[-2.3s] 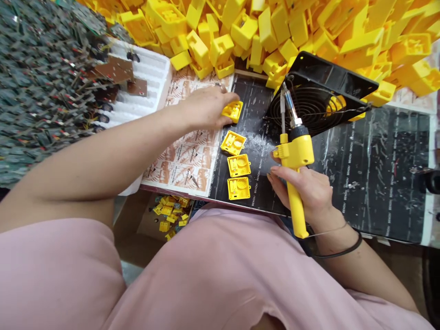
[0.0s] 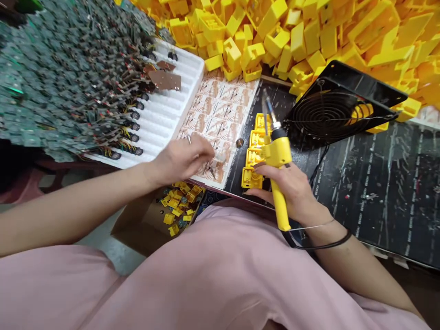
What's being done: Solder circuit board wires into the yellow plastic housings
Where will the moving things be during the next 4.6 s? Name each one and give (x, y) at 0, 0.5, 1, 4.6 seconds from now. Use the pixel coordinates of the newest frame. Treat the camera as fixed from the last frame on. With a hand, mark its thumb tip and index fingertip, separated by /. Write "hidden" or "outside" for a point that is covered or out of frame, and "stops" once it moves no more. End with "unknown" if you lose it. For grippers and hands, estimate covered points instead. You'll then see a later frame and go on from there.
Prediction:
yellow soldering gun: (278, 169) (369, 206) (350, 218) (328, 209)
left hand: (211, 153)/(211, 159) (226, 158)/(225, 155) (239, 174)/(237, 180) (244, 169)/(239, 175)
right hand: (249, 188)/(255, 173) (344, 203)/(400, 170) (337, 210)/(360, 190) (308, 207)/(322, 198)

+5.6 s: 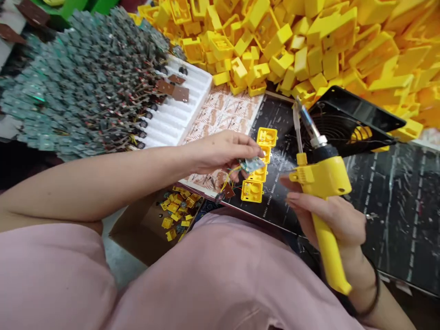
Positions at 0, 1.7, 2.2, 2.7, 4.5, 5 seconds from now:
yellow soldering gun: (322, 197) hidden (317, 219) (326, 219) (333, 223) (344, 209)
wired circuit board: (251, 165) (241, 168) (242, 169) (243, 167) hidden (231, 170)
left hand: (260, 152)/(261, 158) (244, 169)/(244, 172) (246, 168)/(243, 170) (245, 167)/(243, 169) (246, 174)/(242, 179) (194, 92)/(179, 89)

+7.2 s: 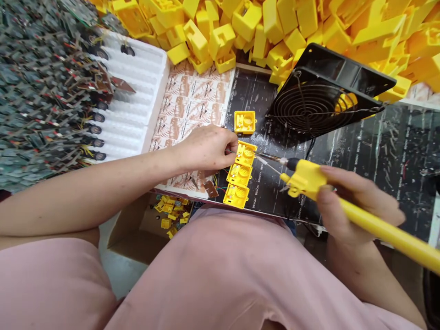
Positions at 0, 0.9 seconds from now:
yellow soldering gun: (330, 200) (318, 204)
right hand: (311, 190)/(324, 166) (294, 196)/(300, 198)

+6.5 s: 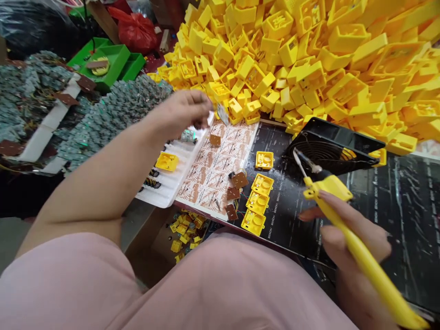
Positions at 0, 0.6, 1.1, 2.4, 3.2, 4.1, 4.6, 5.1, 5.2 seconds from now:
yellow soldering gun: (323, 215) (314, 211) (305, 176) (370, 201) (323, 212) (312, 216) (318, 219) (333, 216) (325, 216)
wired circuit board: (222, 114) (267, 213) hidden (231, 190) stops
left hand: (220, 105)/(207, 112) (263, 202)/(272, 193) (242, 169)/(238, 172) (247, 165)/(249, 165) (251, 163)/(250, 165) (249, 169)/(248, 170) stops

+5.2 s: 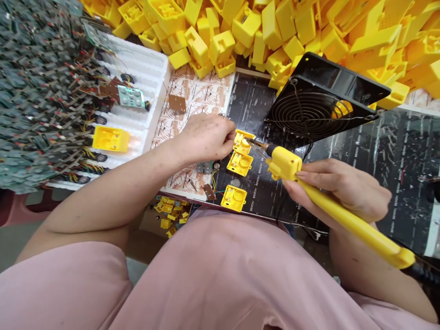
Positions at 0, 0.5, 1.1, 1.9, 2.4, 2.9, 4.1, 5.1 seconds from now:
yellow soldering gun: (309, 188) (311, 189) (305, 185) (315, 185) (341, 196) (361, 219) (355, 216) (297, 190)
wired circuit board: (205, 168) (206, 165) (203, 159) (200, 155) (198, 153) hidden hidden hidden
left hand: (227, 139)/(227, 141) (226, 132)/(229, 135) (233, 131)/(234, 132) (233, 131)/(233, 134) (221, 94)/(226, 88) (248, 183)/(267, 148) (205, 99)/(198, 69) (207, 136)/(207, 115)
right hand: (287, 185)/(292, 185) (287, 181)/(299, 169) (279, 176)/(295, 170) (291, 178)/(308, 178) (311, 184)/(372, 169) (329, 205)/(365, 195) (320, 202)/(365, 194) (265, 192)/(267, 181)

